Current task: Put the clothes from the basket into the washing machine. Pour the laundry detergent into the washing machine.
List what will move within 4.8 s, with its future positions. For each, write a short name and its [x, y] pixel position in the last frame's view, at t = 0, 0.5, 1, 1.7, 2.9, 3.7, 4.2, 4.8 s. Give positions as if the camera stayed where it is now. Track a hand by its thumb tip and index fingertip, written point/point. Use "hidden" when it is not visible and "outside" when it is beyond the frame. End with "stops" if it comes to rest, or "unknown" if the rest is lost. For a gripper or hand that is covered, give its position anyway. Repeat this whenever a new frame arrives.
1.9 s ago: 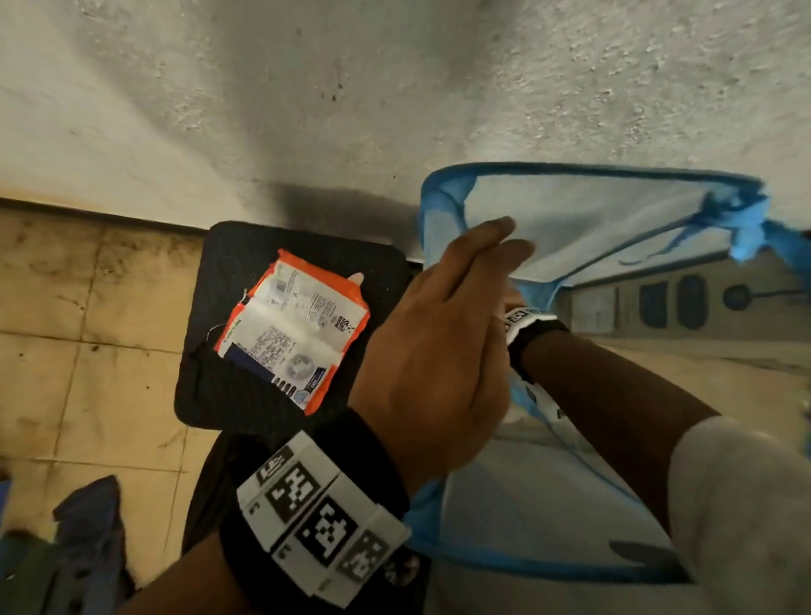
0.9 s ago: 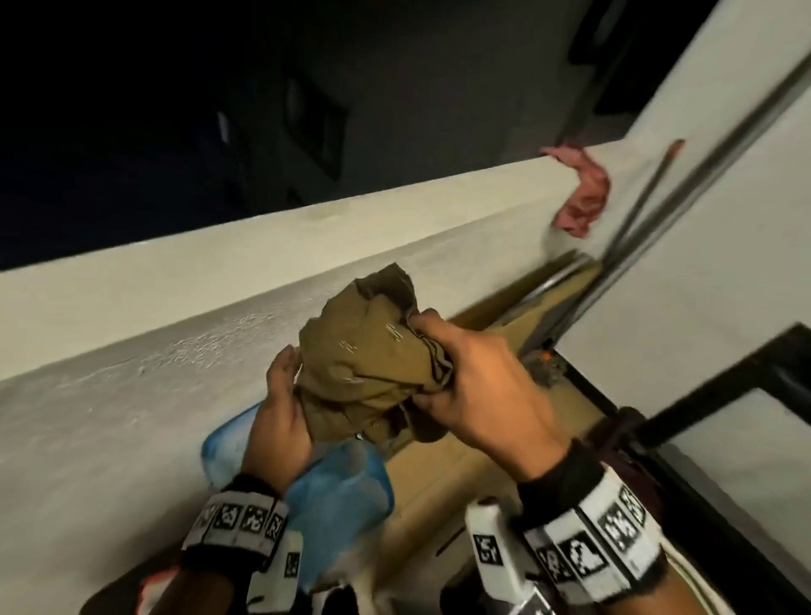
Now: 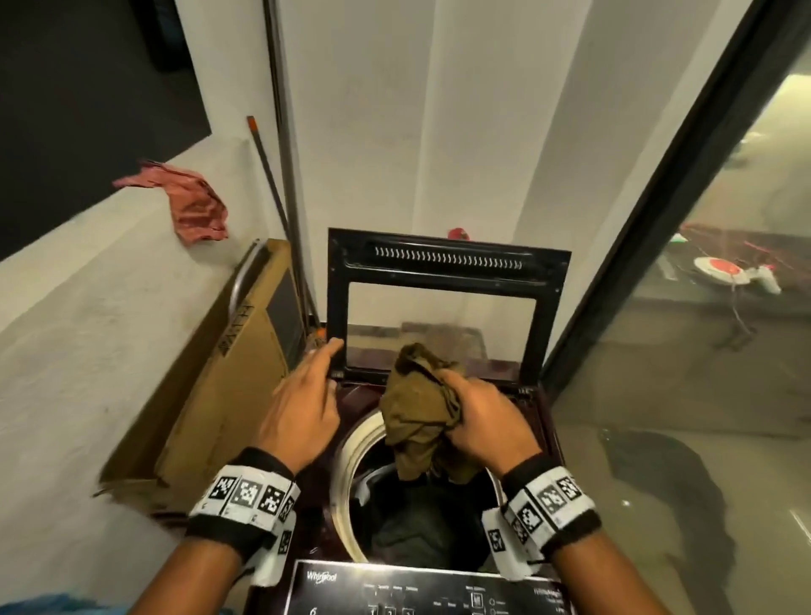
olive-brown garment: [422, 412] [406, 515] stops
left hand: [329, 385]/[338, 337] [364, 424]/[369, 383] [355, 431]/[355, 392] outside outside outside outside [183, 594]/[227, 608]
right hand: [439, 417]/[429, 372] [462, 419]/[479, 422] [461, 378]/[448, 368] [226, 608]/[203, 588] outside outside outside [240, 562]/[178, 600]

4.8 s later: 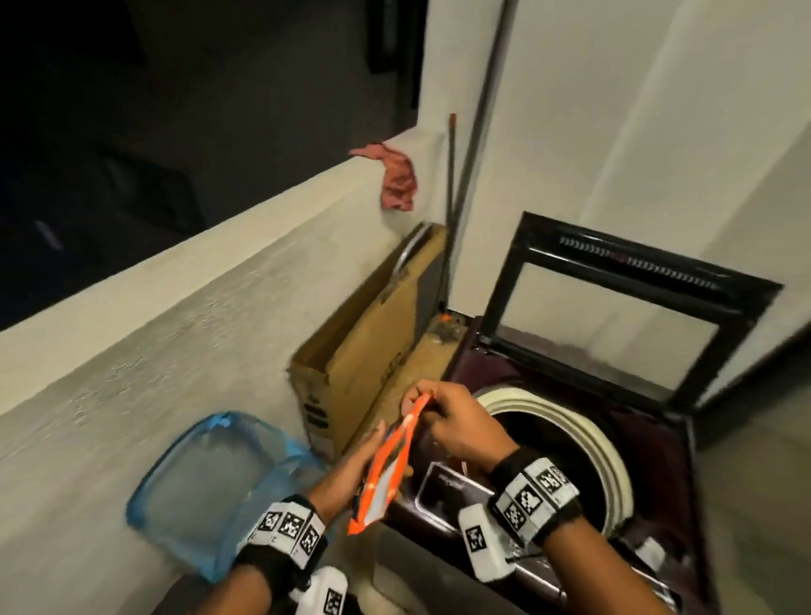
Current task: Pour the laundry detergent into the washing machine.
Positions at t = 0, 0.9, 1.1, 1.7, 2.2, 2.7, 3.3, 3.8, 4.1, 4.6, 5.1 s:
orange detergent packet: [387, 469] [640, 402] [630, 403] [583, 375] [579, 371] [577, 356] [551, 386] [550, 383] [548, 384] [568, 390] [590, 426]
pink plastic spoon: hidden hidden hidden hidden hidden hidden [554, 380] [558, 385] [560, 391] [583, 405] [595, 446]
left hand: [386, 426]/[404, 452] [533, 390]/[559, 410] [519, 374]/[558, 409] [540, 373]/[563, 393] [531, 368]/[557, 397] [510, 364]/[549, 385] [507, 365]/[549, 392] [504, 371]/[539, 391] [499, 372]/[535, 390] [510, 372]/[540, 390] [551, 399]/[567, 432]
right hand: [429, 419]/[400, 417] [609, 392]/[603, 364] [606, 401]/[578, 372] [586, 387]/[563, 368] [573, 396]/[577, 391] [582, 387]/[579, 390] [569, 414]/[555, 398] [570, 393]/[571, 408] [575, 395]/[569, 390] [614, 416]/[607, 416] [625, 461]/[620, 461]

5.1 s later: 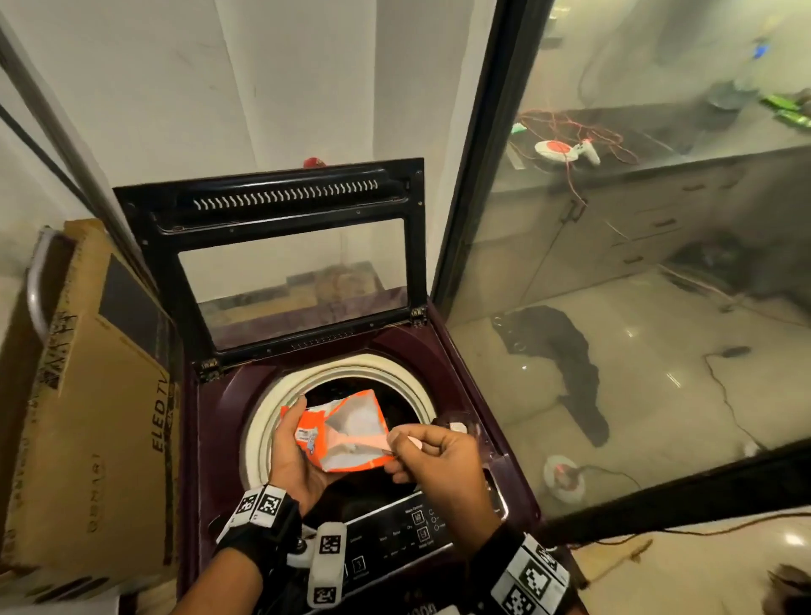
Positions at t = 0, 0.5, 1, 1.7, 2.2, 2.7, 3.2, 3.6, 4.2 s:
orange detergent packet: [345, 432] [380, 443] [380, 436] [384, 438] [384, 441] [382, 443] [381, 447] [382, 442] [378, 430]
pink plastic spoon: [364, 440] [418, 453] [488, 440] [505, 440] [500, 435] [493, 441] [488, 442] [482, 423] hidden
left hand: [307, 400]/[346, 412] [352, 408]/[374, 431] [358, 401]/[377, 425] [358, 406]/[380, 431] [360, 406]/[377, 432] [359, 411]/[371, 437] [353, 414]/[373, 441] [350, 405]/[371, 433] [326, 401]/[370, 421]
right hand: [395, 433]/[391, 436] [457, 458]/[450, 458] [540, 464]/[534, 459] [527, 458]/[522, 450] [512, 467]/[510, 453] [509, 477]/[503, 460] [504, 472]/[496, 461] [530, 445]/[531, 426] [374, 470]/[405, 381]

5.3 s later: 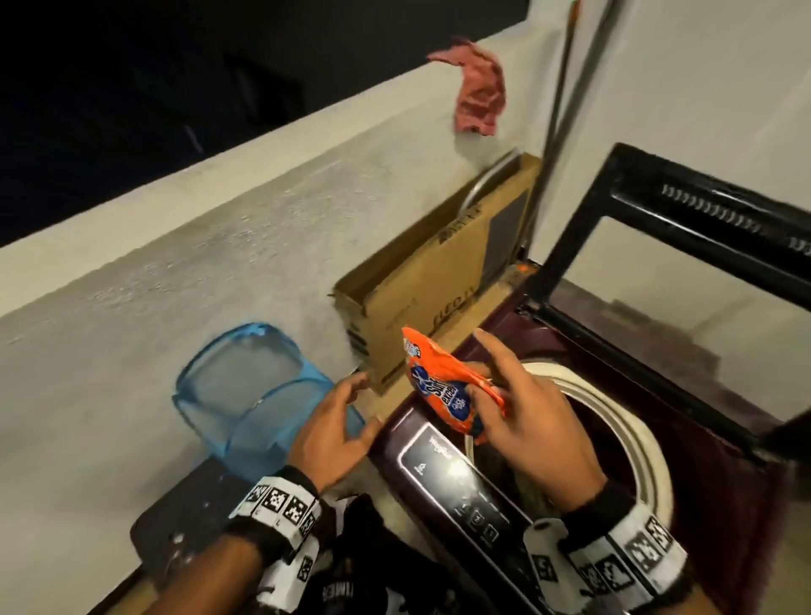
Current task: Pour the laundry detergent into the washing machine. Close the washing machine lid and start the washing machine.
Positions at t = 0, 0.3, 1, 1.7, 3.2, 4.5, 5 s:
orange detergent packet: [446, 384] [235, 408] [119, 555] [180, 526] [134, 548] hidden hidden
washing machine lid with window: [684, 298] [684, 298] [684, 298] [684, 298] [684, 298] [695, 306] [693, 314]
left hand: [385, 418]/[373, 377] [287, 435]/[259, 385] [126, 581]/[114, 588] [169, 558]/[147, 554] [266, 355]/[276, 315] [705, 270]/[730, 220] [690, 285]/[737, 222]
right hand: [474, 395]/[478, 330] [319, 402]/[300, 344] [185, 514]/[168, 510] [223, 495]/[223, 490] [370, 372]/[373, 335] outside outside

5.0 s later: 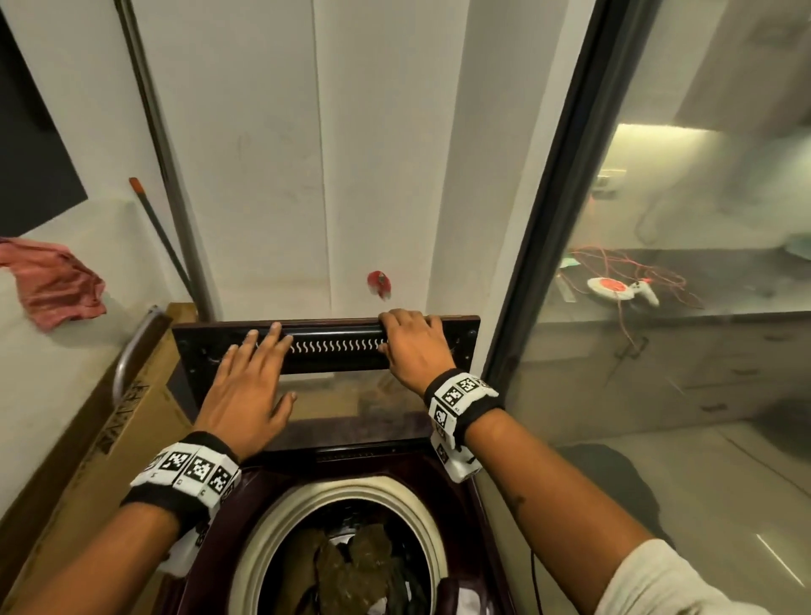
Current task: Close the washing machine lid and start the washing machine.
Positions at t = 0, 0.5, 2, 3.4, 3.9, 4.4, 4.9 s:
washing machine lid with window: [336, 387] [322, 453] [333, 547] [334, 555] stops
left hand: [292, 396]/[285, 340] [279, 458]/[274, 408] outside outside outside outside outside
right hand: [384, 344]/[384, 320] [396, 445]/[384, 409] outside outside outside outside outside

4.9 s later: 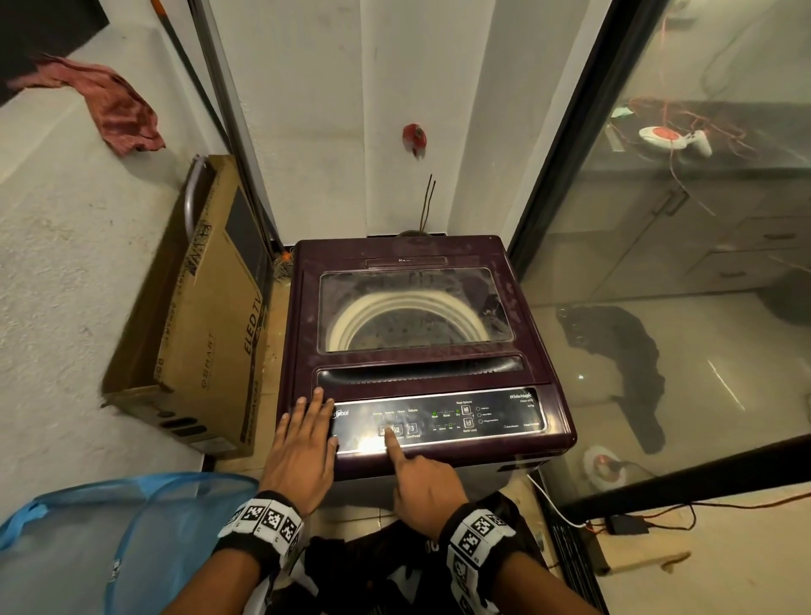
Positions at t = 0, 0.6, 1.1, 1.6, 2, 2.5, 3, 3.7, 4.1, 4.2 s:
left hand: [333, 436]/[329, 398] [339, 440]/[335, 401] [338, 445]/[333, 411] [339, 446]/[336, 412] [347, 445]/[343, 408] [335, 447]/[331, 411] [340, 446]/[336, 408] [357, 461]/[352, 420] [357, 466]/[349, 424] [354, 467]/[346, 423]
right hand: [402, 486]/[389, 421] [416, 482]/[401, 420] [418, 484]/[400, 421] [416, 484]/[401, 422] [417, 482]/[399, 421] [414, 478]/[400, 420] [412, 478]/[397, 420] [429, 491]/[419, 430] [427, 478]/[414, 420] [428, 476]/[415, 419]

